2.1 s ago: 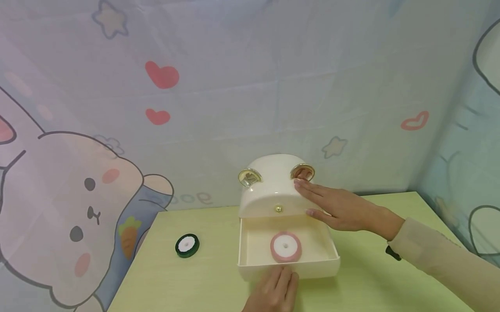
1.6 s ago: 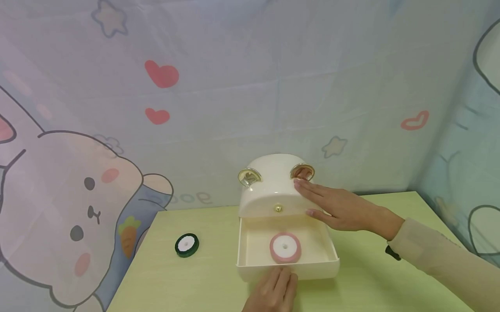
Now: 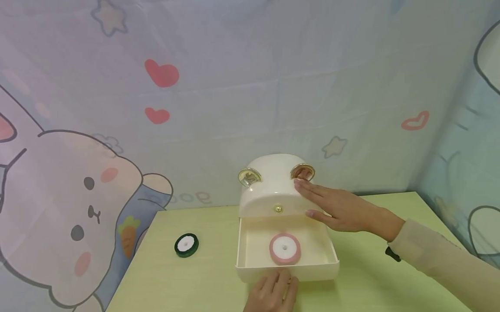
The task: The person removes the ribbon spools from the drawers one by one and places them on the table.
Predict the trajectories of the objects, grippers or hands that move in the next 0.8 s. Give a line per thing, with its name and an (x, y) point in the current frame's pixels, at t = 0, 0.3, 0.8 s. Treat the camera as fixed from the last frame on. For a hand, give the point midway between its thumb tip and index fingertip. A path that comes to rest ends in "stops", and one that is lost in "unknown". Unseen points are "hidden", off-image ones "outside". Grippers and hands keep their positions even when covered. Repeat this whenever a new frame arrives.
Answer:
left hand: (288, 275) (283, 268) (290, 258)

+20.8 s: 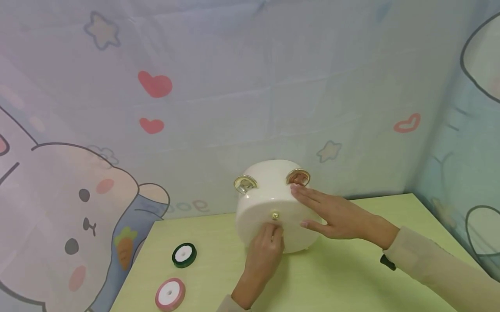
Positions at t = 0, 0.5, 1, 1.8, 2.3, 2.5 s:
left hand: (276, 228) (276, 230) (279, 246) (281, 245) (282, 243) (282, 241)

